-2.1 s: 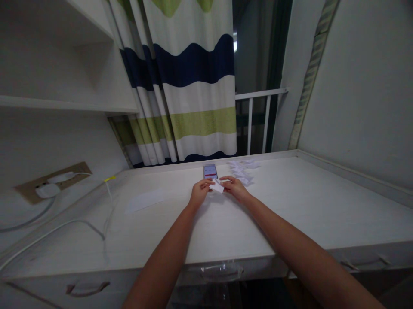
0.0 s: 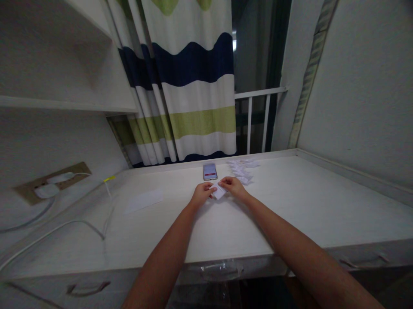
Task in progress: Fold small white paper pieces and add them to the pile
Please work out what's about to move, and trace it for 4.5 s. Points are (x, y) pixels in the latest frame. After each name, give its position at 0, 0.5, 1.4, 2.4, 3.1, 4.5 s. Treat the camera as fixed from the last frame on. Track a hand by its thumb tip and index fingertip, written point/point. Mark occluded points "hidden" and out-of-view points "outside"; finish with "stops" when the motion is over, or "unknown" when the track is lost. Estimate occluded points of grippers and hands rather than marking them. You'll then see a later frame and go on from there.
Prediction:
white folded origami paper: (218, 190) (215, 184) stops
left hand: (219, 189)/(216, 188) (215, 185)/(213, 182) (213, 183)/(211, 177) (212, 185)/(213, 183) stops

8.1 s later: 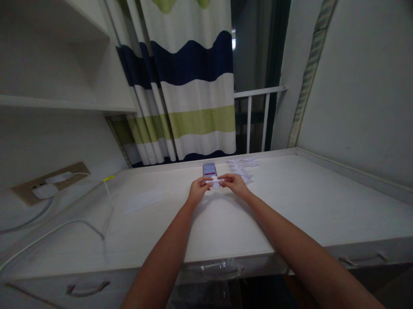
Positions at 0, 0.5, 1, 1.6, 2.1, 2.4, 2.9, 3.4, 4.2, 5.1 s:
left hand: (214, 184)/(213, 180) (213, 184)/(213, 180) (213, 183)/(213, 180) (215, 185)/(215, 182) (214, 183)/(214, 183) (220, 191)/(217, 185) (216, 187)/(214, 185) (215, 183)/(215, 185) (218, 186)/(217, 184) (213, 186)/(214, 179)

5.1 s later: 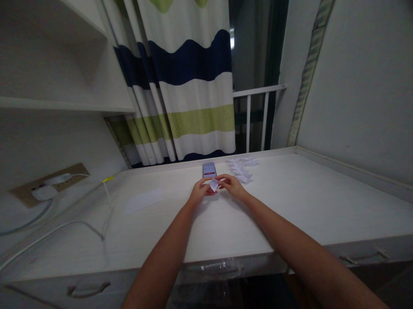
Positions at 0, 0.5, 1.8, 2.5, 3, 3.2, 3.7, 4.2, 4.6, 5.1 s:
left hand: (212, 186)/(214, 179) (216, 187)/(212, 179) (220, 191)/(219, 193) (217, 186)/(214, 185) (207, 177)/(206, 178) (204, 176)/(203, 177) (203, 176)/(201, 176) (207, 176)/(205, 177) (209, 178)/(206, 178) (216, 187)/(212, 180)
right hand: (217, 182)/(214, 180) (216, 185)/(214, 183) (216, 185)/(217, 187) (217, 186)/(217, 187) (219, 180)/(221, 180) (220, 178)/(223, 178) (222, 175)/(225, 176) (216, 185)/(216, 181) (217, 184)/(216, 185) (216, 185)/(215, 185)

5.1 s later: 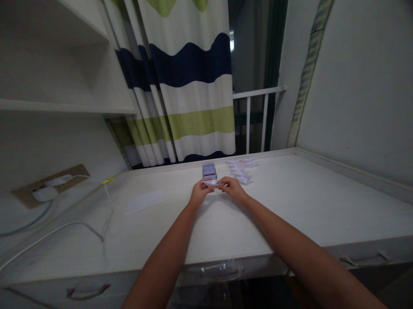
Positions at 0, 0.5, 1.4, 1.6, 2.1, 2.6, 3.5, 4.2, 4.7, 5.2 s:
left hand: (216, 188)/(212, 181) (216, 189)/(213, 181) (215, 186)/(215, 184) (215, 185)/(214, 185) (212, 183)/(213, 184) (206, 177)/(210, 179) (205, 177)/(206, 178) (216, 186)/(215, 180) stops

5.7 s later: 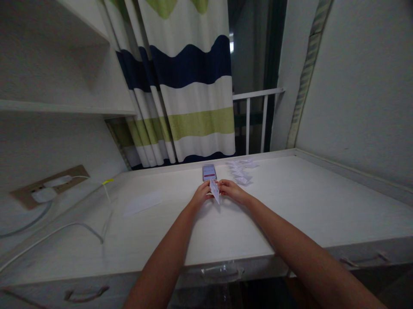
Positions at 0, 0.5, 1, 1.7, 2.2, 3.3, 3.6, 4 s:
white folded origami paper: (215, 191) (215, 191) (215, 190) (216, 188) (217, 189) (216, 186) (212, 181) (210, 180)
left hand: (214, 189)/(217, 182) (217, 191)/(217, 183) (216, 190)/(217, 182) (214, 188)/(212, 183) (215, 189)/(213, 183) (214, 187)/(213, 180) (210, 185)/(207, 178) (203, 179)/(206, 179)

